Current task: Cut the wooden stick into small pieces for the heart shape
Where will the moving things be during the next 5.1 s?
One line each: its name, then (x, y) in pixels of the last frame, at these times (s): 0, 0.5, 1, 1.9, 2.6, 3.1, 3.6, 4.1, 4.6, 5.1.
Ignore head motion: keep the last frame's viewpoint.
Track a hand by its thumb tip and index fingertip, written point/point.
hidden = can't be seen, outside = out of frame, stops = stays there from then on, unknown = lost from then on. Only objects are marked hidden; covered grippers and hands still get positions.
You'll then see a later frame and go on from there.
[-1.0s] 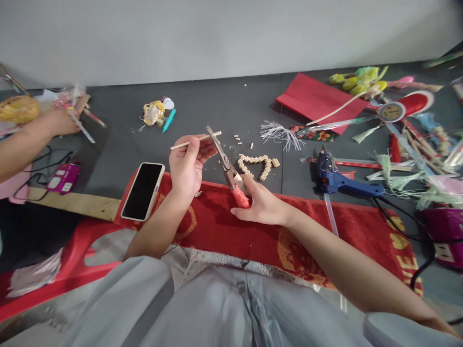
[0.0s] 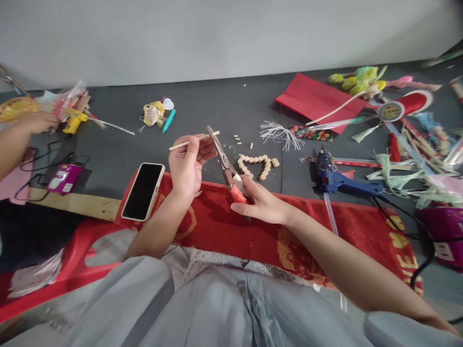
red-handled pruning shears: (230, 173) (229, 172) (229, 172) (229, 172) (230, 172) (230, 170) (241, 159) (239, 161) (239, 159) (228, 168)
thin wooden stick: (195, 140) (196, 140) (196, 140) (196, 140) (197, 140) (199, 139) (216, 122) (211, 125) (214, 123) (201, 139)
left hand: (196, 134)/(201, 139) (196, 134)/(202, 139) (196, 136)/(202, 139) (197, 135)/(203, 137) (202, 136)/(206, 136) (202, 135)/(207, 134) (249, 189)/(254, 170) (249, 194)/(253, 175) (236, 168)/(237, 165) (202, 143)/(204, 141)
right hand: (228, 206)/(242, 193) (229, 206)/(242, 194) (229, 206)/(242, 194) (229, 205)/(241, 193) (229, 203)/(240, 194) (228, 199)/(245, 194) (233, 189)/(239, 184) (231, 198)/(233, 180) (231, 190)/(246, 181) (233, 196)/(249, 186)

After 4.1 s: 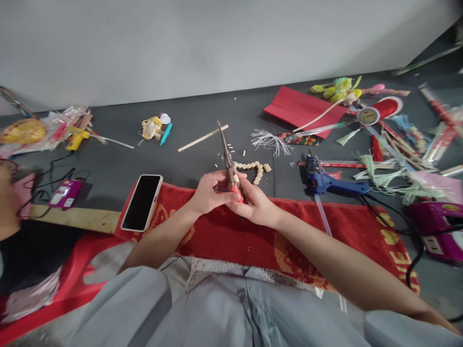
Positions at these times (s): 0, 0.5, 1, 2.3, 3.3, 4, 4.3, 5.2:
red-handled pruning shears: (231, 169) (232, 167) (222, 176) (222, 180) (219, 183) stops
thin wooden stick: (203, 138) (207, 135) (196, 151) (197, 155) (190, 162) (193, 158) (191, 161) (191, 161)
left hand: (241, 200)/(245, 181) (228, 175)/(229, 172) (196, 154)/(198, 152) (194, 157)/(196, 166) (195, 163)/(190, 176) (197, 159)/(193, 174) stops
right hand: (226, 204)/(228, 187) (225, 196)/(240, 188) (227, 202)/(242, 192) (227, 206)/(246, 198) (227, 212)/(244, 200) (226, 209)/(244, 196) stops

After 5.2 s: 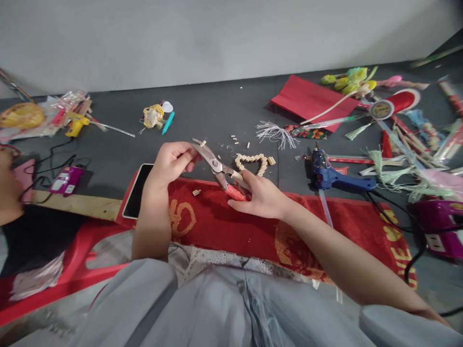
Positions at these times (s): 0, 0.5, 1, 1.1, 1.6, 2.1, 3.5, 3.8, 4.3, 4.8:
red-handled pruning shears: (223, 173) (230, 164) (235, 161) (233, 163) (230, 165) (232, 166) (227, 175) (226, 175) (230, 167) (237, 162)
thin wooden stick: (194, 149) (202, 140) (211, 127) (208, 130) (205, 135) (206, 138) (196, 152) (196, 152) (199, 141) (202, 148)
left hand: (201, 149)/(198, 163) (182, 125)/(199, 138) (231, 176)/(244, 167) (235, 185)/(245, 169) (238, 187)/(242, 173) (236, 190)/(244, 174) (239, 212)/(246, 175) (239, 213)/(246, 174) (243, 201)/(250, 170) (208, 158)/(205, 155)
right hand: (229, 202)/(245, 188) (228, 192)/(248, 185) unknown

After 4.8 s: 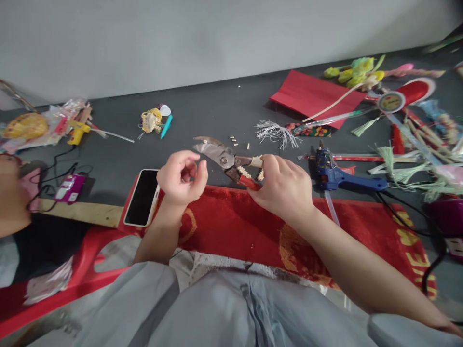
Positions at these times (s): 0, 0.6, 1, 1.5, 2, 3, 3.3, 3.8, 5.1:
red-handled pruning shears: (236, 166) (231, 170) (231, 171) (231, 171) (230, 171) (232, 170) (230, 173) (246, 162) (229, 180)
thin wooden stick: (198, 154) (195, 159) (194, 159) (194, 159) (195, 161) (201, 145) (203, 146) (203, 150) (189, 143)
left hand: (205, 164)/(202, 162) (197, 156)/(200, 153) (197, 157)/(200, 155) (198, 156)/(201, 155) (198, 158)/(200, 156) (199, 149)/(203, 150) (203, 149)/(205, 152) (205, 147)/(208, 149) (190, 139)/(190, 142)
right hand: (255, 178)/(261, 172) (249, 176)/(259, 175) (253, 178)/(257, 176) (250, 178)/(258, 177) (251, 183)/(256, 177) (246, 188)/(245, 189) (239, 195)/(243, 194) (244, 182)/(248, 183) (230, 200)/(241, 194)

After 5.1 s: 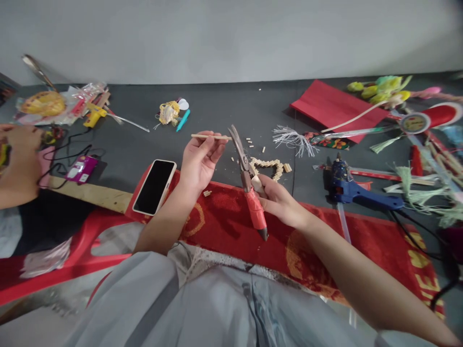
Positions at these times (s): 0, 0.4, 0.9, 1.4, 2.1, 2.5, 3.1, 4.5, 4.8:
red-handled pruning shears: (247, 178) (247, 178) (254, 176) (254, 176) (256, 172) (251, 171) (250, 167) (248, 164) (241, 171)
thin wooden stick: (211, 137) (223, 142) (226, 144) (227, 146) (235, 137) (231, 138) (225, 137) (229, 136) (218, 146)
left hand: (214, 133)/(212, 136) (226, 141)/(218, 145) (231, 147)/(219, 149) (230, 147)/(220, 148) (251, 172)/(254, 167) (258, 193)/(259, 169) (260, 191)/(257, 165) (224, 155)/(224, 144) (216, 150)/(219, 154)
right hand: (248, 198)/(255, 194) (251, 197)/(253, 193) (269, 200)/(253, 193) (259, 207)/(255, 196) (252, 197)/(255, 187) (247, 200)/(244, 178) (242, 206)/(246, 182) (245, 201)/(255, 177) (246, 208)/(252, 182)

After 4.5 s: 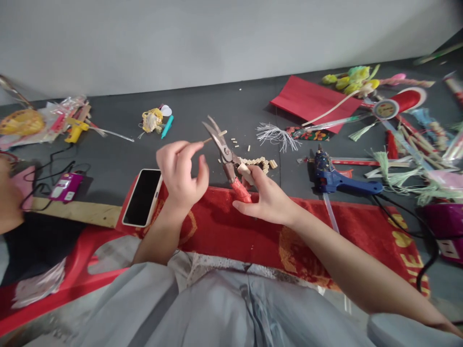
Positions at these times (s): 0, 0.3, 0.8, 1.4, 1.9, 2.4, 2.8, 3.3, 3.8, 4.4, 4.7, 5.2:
red-handled pruning shears: (232, 166) (226, 173) (225, 174) (224, 175) (223, 175) (224, 173) (224, 174) (224, 174) (225, 172) (235, 165) (241, 160) (232, 166)
thin wooden stick: (208, 141) (201, 151) (202, 154) (201, 152) (200, 152) (200, 151) (200, 152) (201, 151) (201, 151) (208, 138) (216, 128) (206, 140)
left hand: (206, 160)/(205, 149) (198, 156)/(203, 159) (199, 157)/(199, 171) (203, 154)/(202, 165) (204, 153)/(201, 166) (206, 151)/(204, 163) (204, 152)/(204, 161) (205, 152)/(200, 167) (205, 153)/(201, 165) unknown
right hand: (232, 204)/(241, 178) (234, 210)/(238, 183) (237, 197)/(238, 191) (234, 200)/(238, 189) (233, 200)/(237, 187) (237, 194)/(236, 188) (236, 195)/(238, 190) (236, 187)/(235, 190) (231, 206)/(238, 193) (235, 192)/(240, 185) (238, 192)/(235, 177) (231, 204)/(228, 171)

